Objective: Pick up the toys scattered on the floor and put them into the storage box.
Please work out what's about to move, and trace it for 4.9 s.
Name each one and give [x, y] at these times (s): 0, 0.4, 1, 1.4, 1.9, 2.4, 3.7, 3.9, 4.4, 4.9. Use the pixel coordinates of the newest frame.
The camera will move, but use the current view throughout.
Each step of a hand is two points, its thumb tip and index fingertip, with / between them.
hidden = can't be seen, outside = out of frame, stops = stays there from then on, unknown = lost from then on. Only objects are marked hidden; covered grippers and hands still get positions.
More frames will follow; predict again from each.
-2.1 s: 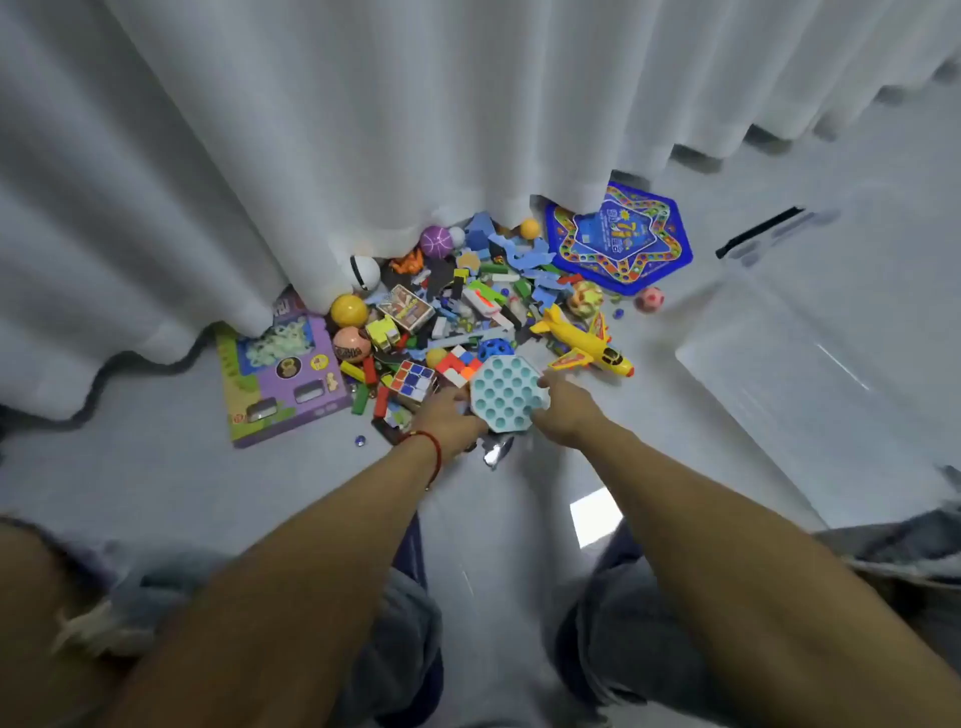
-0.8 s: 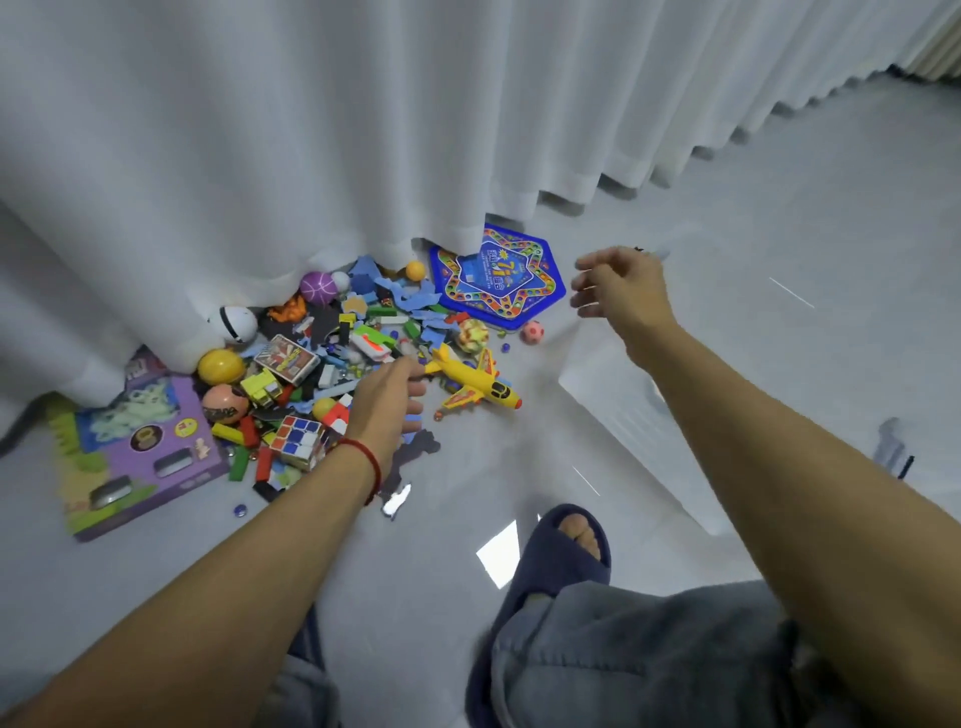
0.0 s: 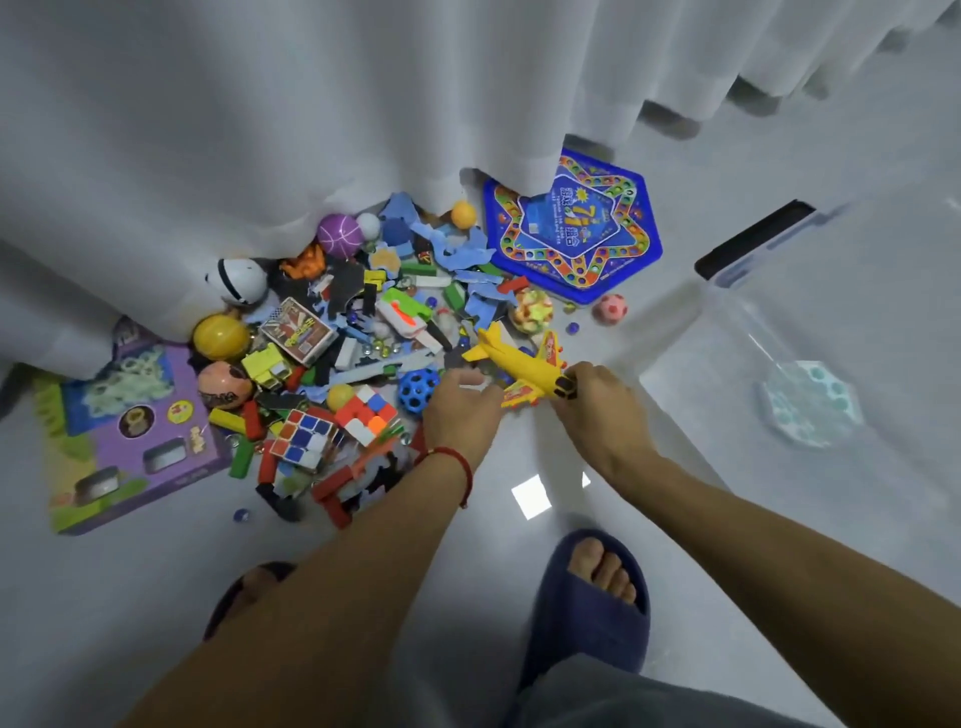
yellow toy airplane: [521, 363] [813, 280] [835, 504] stops
blue ball with holes: [417, 390] [417, 390] [417, 390] [441, 376] [468, 359] [816, 303] [804, 453] stops
multicolored patterned ball: [530, 311] [530, 311] [530, 311] [525, 309] [560, 321] [764, 394] stops
white-edged puzzle cube: [305, 440] [305, 440] [305, 440] hidden hidden hidden [381, 365] [563, 311] [836, 348] hidden
bright stickerless puzzle cube: [365, 416] [365, 416] [365, 416] hidden hidden hidden [457, 352] [697, 291] [874, 406] [944, 475]
left hand: [493, 387]/[488, 378] [698, 355]/[686, 314] [525, 325]/[521, 228] [448, 393]/[453, 347] [478, 387]/[473, 334] [882, 284]/[845, 269] [384, 392]/[382, 339] [591, 348]/[586, 279] [920, 290]/[889, 281] [366, 341]/[359, 301]
right hand: [553, 397]/[570, 388] [854, 351]/[885, 342] [767, 269]/[723, 258] [520, 313]/[525, 276] [539, 328]/[575, 287] [943, 352]/[916, 332] [429, 366]/[453, 323] [706, 295]/[752, 265] outside [520, 322]/[515, 315]

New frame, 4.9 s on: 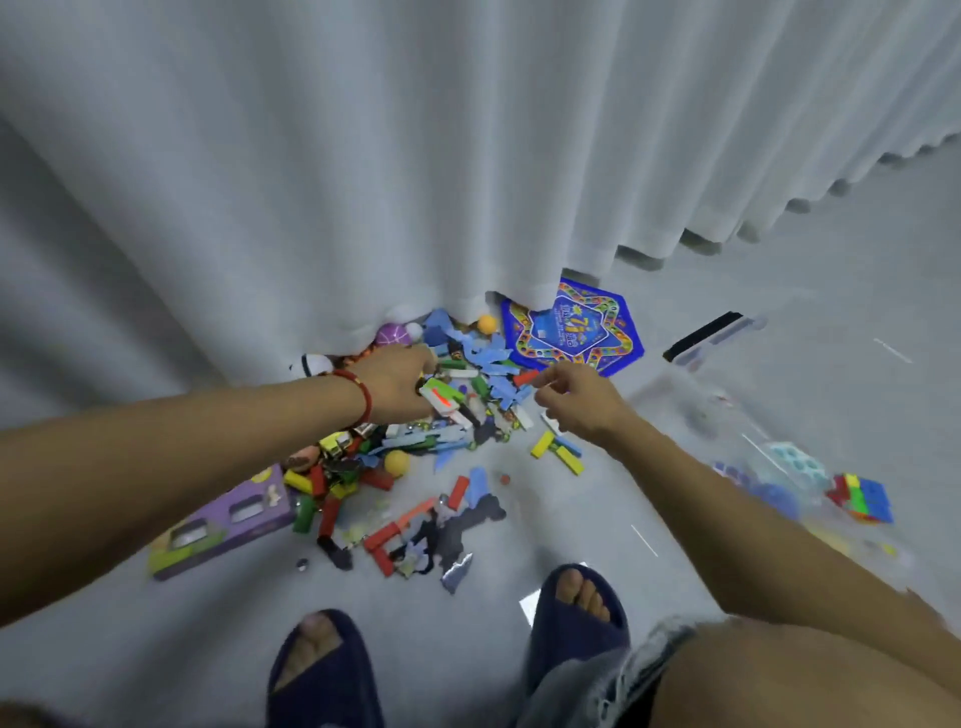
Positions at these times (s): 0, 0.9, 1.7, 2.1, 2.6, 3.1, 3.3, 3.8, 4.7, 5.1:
small illustrated card box: hidden [368, 413] [731, 363] [754, 400] [781, 445] [781, 445] [781, 445] [781, 445] hidden hidden
green, white and orange toy: [441, 395] [431, 396] [810, 405] [775, 447] [808, 585] stops
bunch of dark and blue flat pieces: [468, 519] [468, 519] [468, 519] [468, 519] [468, 519] [471, 526] [473, 540] [471, 561] [808, 383] [802, 441]
bunch of orange and black flat pieces: [411, 534] [411, 534] [411, 534] [411, 534] [416, 548] [427, 542] [430, 537] [427, 523] [705, 348] [799, 463]
left hand: [431, 404]/[426, 377] [382, 427]/[359, 380] [817, 317]/[785, 354] [616, 356]/[595, 351] [436, 529]/[435, 482] [420, 558]/[429, 484] [421, 551]/[435, 498] [433, 530]/[427, 505] [773, 382]/[760, 377] [613, 428]/[628, 416]
right hand: [538, 393]/[534, 389] [428, 413]/[417, 388] [846, 397]/[829, 405] [803, 371]/[788, 368] [495, 525]/[487, 488] [437, 578]/[447, 514] [442, 572]/[462, 525] [459, 557]/[476, 536] [843, 380]/[837, 390] [716, 451]/[698, 440]

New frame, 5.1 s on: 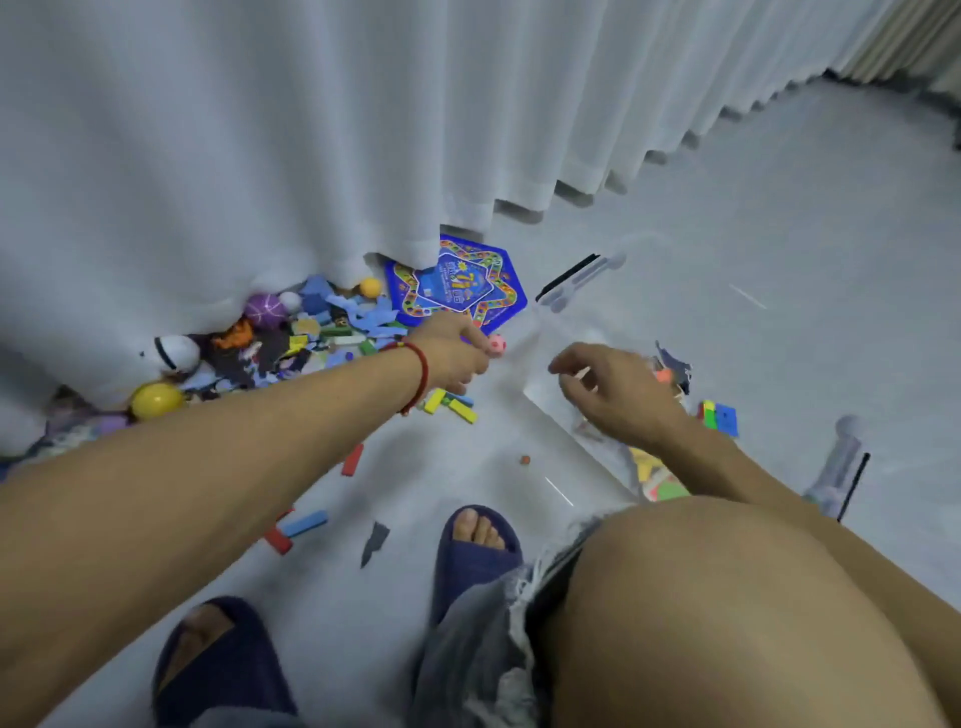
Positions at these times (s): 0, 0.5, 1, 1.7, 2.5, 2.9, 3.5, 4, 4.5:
red domino block: [351, 459] [351, 459] [352, 455] [352, 452] [548, 344] [622, 356] hidden hidden hidden
bunch of yellow and blue dominoes: [459, 405] [459, 405] [457, 398] [417, 424] [637, 347] [605, 354] [564, 363] stops
bunch of red and blue dominoes: [288, 531] [288, 531] [288, 531] [288, 531] [288, 531] [288, 531] [288, 531] [269, 529] [262, 533]
left hand: [479, 368]/[490, 355] [381, 547]/[376, 523] [338, 468]/[336, 460] [326, 445]/[340, 458] [556, 333]/[559, 335] [636, 265]/[622, 267] [214, 506]/[221, 492] [251, 519]/[190, 518] [222, 547]/[205, 529]
right hand: [569, 377]/[556, 369] [515, 459]/[509, 456] [447, 403]/[465, 389] [409, 427]/[418, 420] [620, 355]/[609, 340] [704, 308]/[685, 319] [325, 486]/[320, 464] [254, 551]/[270, 499] [315, 511]/[305, 492]

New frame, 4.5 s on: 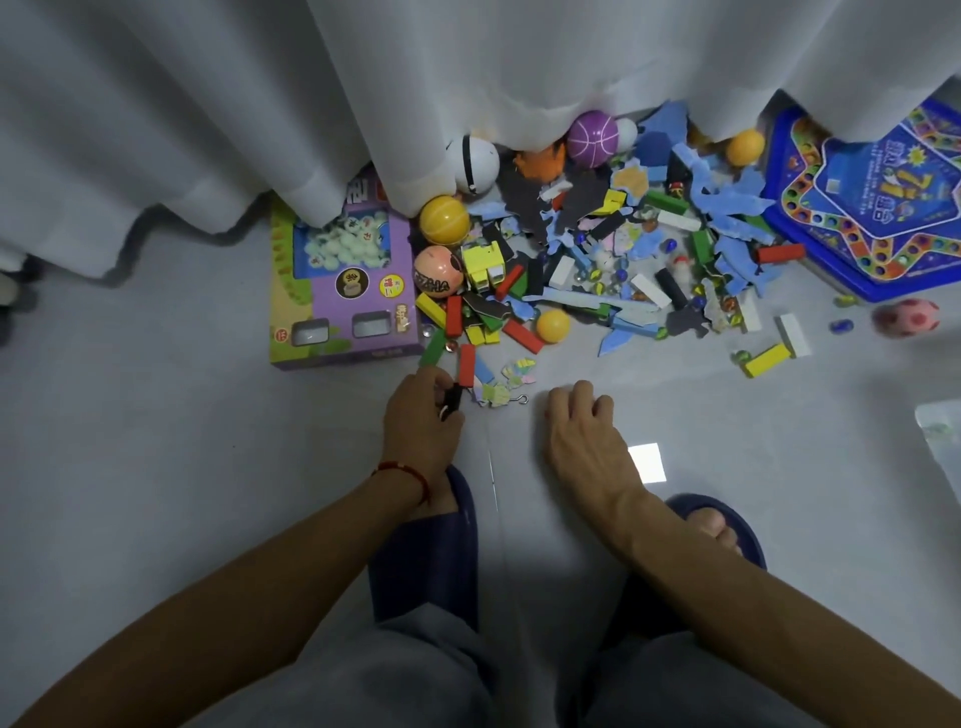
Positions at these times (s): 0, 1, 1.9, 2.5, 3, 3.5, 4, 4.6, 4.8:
bunch of red and blue dominoes: [504, 424] [495, 434] [504, 418] [509, 410] [523, 424] [686, 418] outside outside hidden
small black flat piece: [451, 399] [229, 451] [407, 398] hidden hidden hidden hidden hidden hidden
red domino block: [466, 365] [466, 365] [466, 365] [465, 361] [472, 384] [496, 400] outside hidden hidden
light blue domino block: [483, 371] [483, 371] [483, 371] [483, 371] [481, 388] [495, 416] [528, 447] stops
left hand: [460, 414]/[451, 388] [256, 443]/[241, 461] [420, 397]/[424, 402] [485, 367]/[457, 373] [477, 393]/[452, 389] [475, 418]/[471, 395] outside unknown
right hand: [560, 426]/[556, 398] [471, 439]/[464, 438] [462, 445]/[465, 434] [506, 411]/[513, 391] [530, 415]/[542, 403] [651, 438]/[648, 461] outside outside outside

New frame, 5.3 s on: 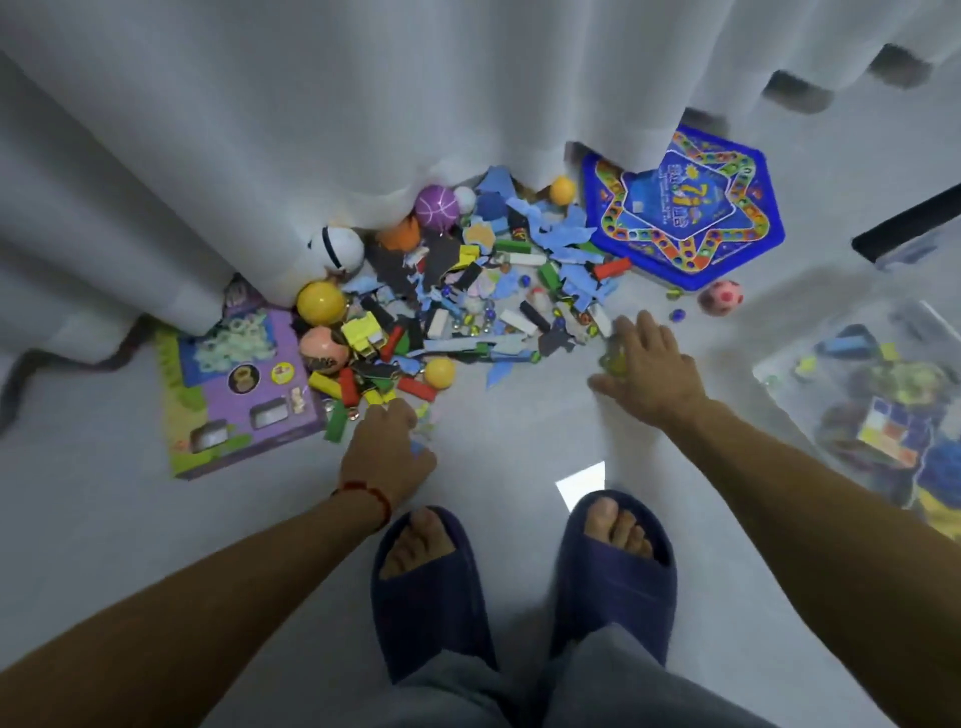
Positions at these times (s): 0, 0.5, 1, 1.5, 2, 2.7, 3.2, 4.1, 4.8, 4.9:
light blue domino block: [419, 447] [422, 428] [442, 436] hidden hidden [682, 331] outside hidden hidden hidden
yellow and white dominoes: [616, 360] [601, 364] [601, 384] [653, 359] [712, 331] [826, 331] [933, 331] [820, 395] stops
small yellow-orange ball: [438, 371] [438, 371] [438, 371] [438, 372] [481, 351] [704, 307] outside hidden [943, 346] [943, 346]
small pink soccer ball: [724, 296] [724, 296] [724, 296] [724, 296] [721, 298] [849, 266] outside stops
handful of light blue foam pieces: [580, 282] [580, 282] [580, 282] [580, 282] [580, 282] hidden hidden [578, 302] [552, 279] [553, 277]
left hand: [424, 455]/[413, 431] [431, 434]/[412, 408] [451, 438]/[441, 429] [434, 367]/[423, 358] [504, 334]/[487, 333] [774, 273]/[768, 286] outside [596, 311]/[584, 270] [555, 269]/[565, 257] [550, 263]/[561, 251]
right hand: [594, 379]/[620, 326] [588, 361]/[616, 348] [606, 384]/[614, 381] [571, 355]/[577, 342] [698, 307]/[681, 322] [952, 239]/[879, 277] outside [666, 303]/[664, 305] [597, 304]/[609, 273] [601, 300]/[613, 274]

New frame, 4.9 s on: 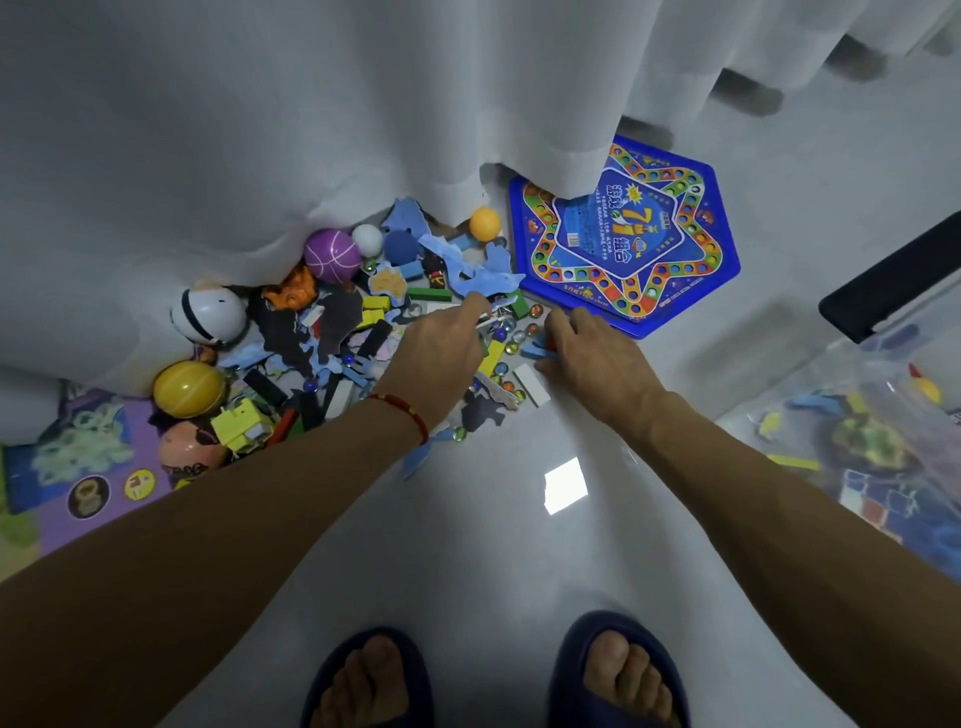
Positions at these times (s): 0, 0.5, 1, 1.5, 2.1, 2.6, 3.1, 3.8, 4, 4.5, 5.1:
handful of light blue foam pieces: [488, 318] [500, 309] outside [875, 394] [789, 419] stops
light blue domino block: [538, 351] [629, 357] outside hidden hidden hidden hidden hidden hidden hidden hidden
bunch of blue, black and white strips: [391, 420] [391, 420] [391, 420] [391, 420] [431, 419] [442, 409] [443, 384] [489, 368] [512, 373] [533, 404] [578, 395]
thin gray flat piece: hidden hidden hidden hidden [478, 410] [488, 395] [508, 383] [551, 416] [548, 438] [565, 438] [567, 470]
left hand: [467, 325]/[481, 307] [506, 325]/[511, 292] outside [604, 475]/[608, 469] [429, 452]/[421, 396] [376, 477]/[406, 427] [413, 421]/[417, 397] [490, 380]/[482, 357] [518, 385]/[507, 359] [547, 410]/[534, 389] [597, 414]/[580, 395]
right hand: [536, 355]/[550, 323] [615, 353]/[619, 373] outside [905, 531]/[832, 513] [494, 409]/[499, 364] [501, 398]/[496, 366] [519, 401]/[525, 357] [565, 442]/[570, 412] [565, 470]/[572, 453] [593, 466]/[590, 448] [599, 497]/[601, 475]

